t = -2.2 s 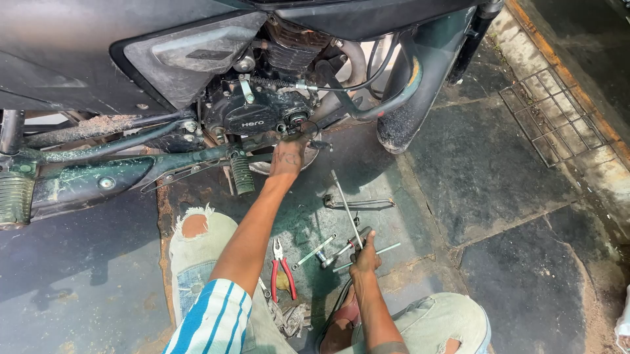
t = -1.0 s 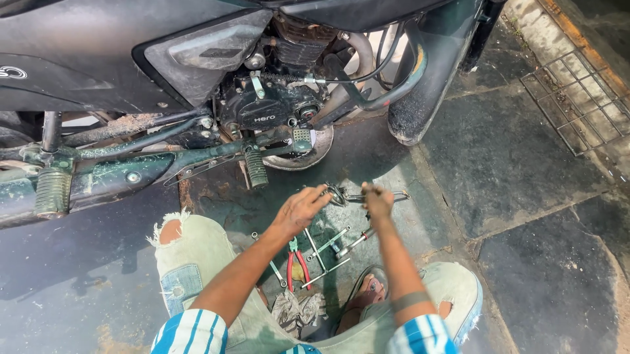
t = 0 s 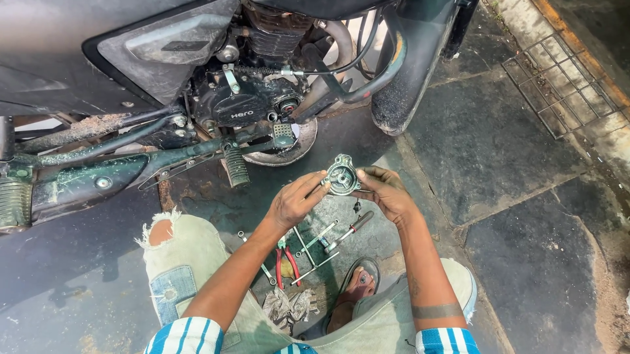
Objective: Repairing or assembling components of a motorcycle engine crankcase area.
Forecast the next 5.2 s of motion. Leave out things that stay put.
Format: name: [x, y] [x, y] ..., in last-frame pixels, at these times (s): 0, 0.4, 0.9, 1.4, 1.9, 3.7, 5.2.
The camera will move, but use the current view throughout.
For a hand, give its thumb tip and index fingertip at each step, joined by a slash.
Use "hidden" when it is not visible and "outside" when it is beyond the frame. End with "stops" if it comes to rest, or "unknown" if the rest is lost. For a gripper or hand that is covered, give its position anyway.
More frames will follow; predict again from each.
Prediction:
round metal oil filter cover: [342, 177] [339, 179] [336, 179] [336, 181] [335, 179] [269, 213] [384, 200]
left hand: [320, 192]/[327, 183] [321, 192]/[326, 186] [319, 191]/[324, 184] [320, 193]/[326, 186] [319, 190]/[324, 183] [287, 184]/[278, 182] [338, 207]/[328, 200]

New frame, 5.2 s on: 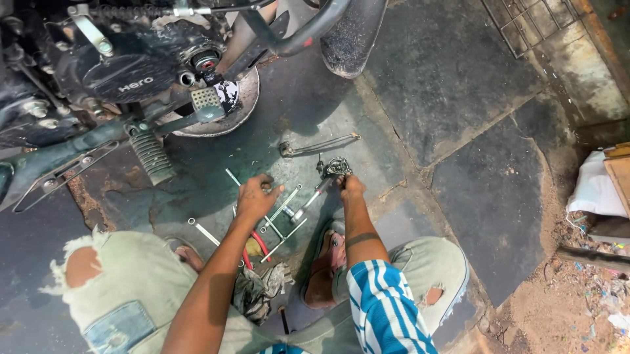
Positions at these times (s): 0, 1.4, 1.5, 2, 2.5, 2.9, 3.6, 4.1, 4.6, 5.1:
round metal oil filter cover: [337, 169] [318, 180] stops
dirty grey rag: [260, 290] [254, 250] [248, 253] [253, 256] [254, 266] [254, 262] [247, 267] [257, 257] [234, 253] [235, 253]
small cylindrical oil filter: [206, 63] [206, 63] [206, 63] [206, 63] [206, 63] [206, 63] [206, 63] [212, 75] [212, 80] [216, 81]
left hand: [282, 189]/[270, 180] [236, 232]/[233, 223] [241, 217]/[234, 217] [219, 256]/[220, 243] [233, 248]/[227, 234] [227, 242]/[223, 229] [241, 245]/[243, 238] [269, 291]/[277, 272] [265, 281]/[267, 265] [261, 288]/[267, 268]
right hand: [347, 172]/[346, 173] [249, 224]/[246, 226] [247, 211]/[244, 206] [231, 282]/[234, 265] [235, 301]/[230, 290] [230, 289]/[230, 300] [229, 104]/[238, 99] [192, 84]/[212, 87] [191, 88]/[211, 93] [207, 91]/[225, 88]

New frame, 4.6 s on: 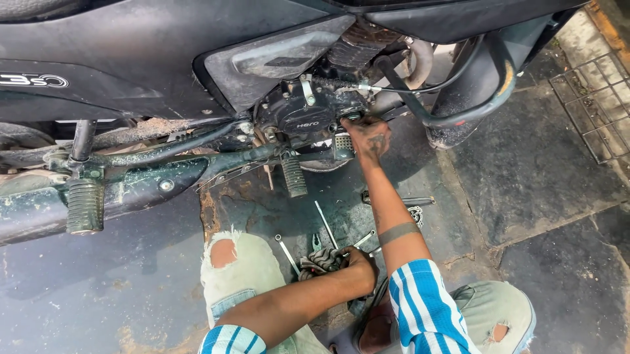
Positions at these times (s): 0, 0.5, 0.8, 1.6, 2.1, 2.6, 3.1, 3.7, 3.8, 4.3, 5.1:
dirty grey rag: [323, 264] [324, 263] [323, 269] [324, 276] [320, 280] [313, 281] [312, 277] [314, 277] [314, 277] [312, 274] [319, 277]
small cylindrical oil filter: [353, 118] [353, 119] [362, 128] hidden hidden hidden hidden hidden hidden hidden [362, 162]
left hand: [357, 290]/[357, 277] [354, 294]/[358, 280] [354, 298]/[358, 282] [359, 308]/[355, 295] [352, 308]/[351, 296] [340, 309]/[341, 297] [342, 304]/[342, 292] [343, 307]/[344, 293] [342, 306]/[343, 293] [346, 299]/[346, 289] [346, 306]/[350, 294]
right hand: [345, 120]/[356, 126] [352, 124]/[363, 124] [359, 133]/[372, 133] [339, 155]/[345, 154] [344, 155]/[349, 155] [343, 160]/[348, 163] [342, 163]/[352, 166] [340, 155]/[344, 157] [343, 150]/[346, 153] [345, 155]/[351, 163] [368, 158]/[368, 168]

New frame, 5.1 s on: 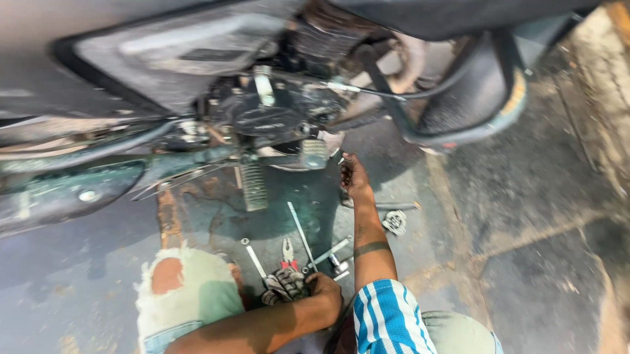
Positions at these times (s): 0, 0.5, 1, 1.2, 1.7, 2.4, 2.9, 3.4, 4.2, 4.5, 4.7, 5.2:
T-handle socket wrench: [306, 244] [306, 244] [306, 244] [306, 244] [306, 244] [306, 244] [306, 244] [306, 244] [307, 239] [330, 231] [351, 219] [344, 176]
dirty grey rag: [287, 286] [287, 279] [293, 275] [292, 273] [295, 271] [327, 286] [358, 302] outside outside stops
small cylindrical oil filter: [340, 157] [388, 181] [389, 181] [389, 180] [391, 178] [394, 195] stops
left hand: [315, 319]/[321, 303] [303, 305]/[304, 293] [306, 298]/[303, 292] [309, 299]/[305, 291] [308, 297]/[306, 288] [313, 267]/[315, 259] [333, 213]/[341, 199] [321, 232]/[311, 217] [294, 272]/[295, 257] [329, 226]/[319, 215] [332, 195]/[311, 187] [333, 130]/[305, 97]
right hand: [346, 153]/[346, 164] [386, 182]/[392, 186] [377, 185]/[389, 181] [378, 189]/[389, 181] [379, 191]/[387, 179] [363, 188]/[363, 190] [339, 219]/[336, 220] [317, 239]/[314, 237] [316, 269]/[321, 263] [336, 230]/[332, 234] [372, 241]/[360, 244] [365, 233]/[341, 216]

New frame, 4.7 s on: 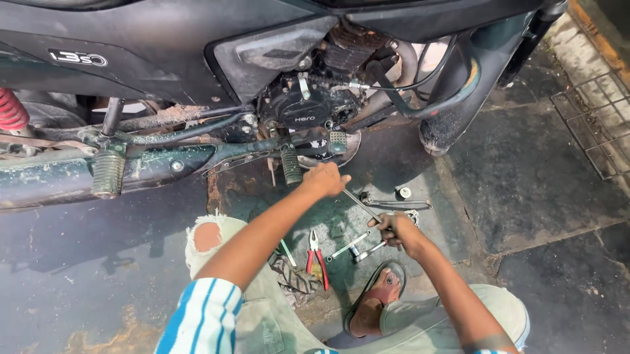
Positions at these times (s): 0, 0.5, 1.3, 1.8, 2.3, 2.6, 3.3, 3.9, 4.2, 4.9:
T-handle socket wrench: [364, 206] [358, 160] [350, 163] [347, 166] [350, 162] [351, 162] [344, 157] [349, 154] [350, 165] [348, 163]
left hand: [348, 179]/[332, 175] [351, 124]/[331, 101] [366, 226]/[358, 165] [355, 222]/[356, 164] [362, 228]/[353, 160] [351, 218]/[352, 174] [353, 205]/[341, 173] [358, 195]/[360, 197] [351, 184]/[357, 189] [357, 174]/[358, 179]
right hand: [381, 222]/[371, 226] [372, 193]/[354, 185] [370, 184]/[356, 188] [387, 167]/[350, 185] [369, 169]/[344, 172] [363, 177]/[348, 172] [350, 174]/[341, 173] [354, 165]/[362, 158] [364, 177]/[367, 172] [356, 214]/[362, 210]

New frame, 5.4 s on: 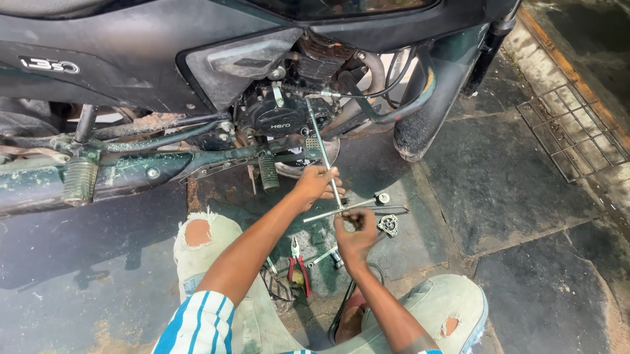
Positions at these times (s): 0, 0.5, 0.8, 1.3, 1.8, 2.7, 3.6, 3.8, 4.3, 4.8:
T-handle socket wrench: [328, 163] [329, 164] [341, 170] [345, 165] [346, 162] [345, 164] [350, 168] stops
left hand: [336, 168]/[338, 175] [337, 166]/[339, 171] [346, 175]/[348, 174] [354, 211]/[340, 177] [354, 216]/[356, 182] [350, 199]/[361, 189] [349, 189]/[359, 181] [348, 188]/[357, 182] [361, 187]/[357, 182] [369, 189]/[372, 171]
right hand: [341, 212]/[347, 211] [338, 197]/[346, 183] [349, 196]/[336, 194] [363, 188]/[347, 192] [403, 172]/[401, 197] [365, 204]/[359, 219] [364, 214]/[373, 207] [365, 207]/[361, 212] stops

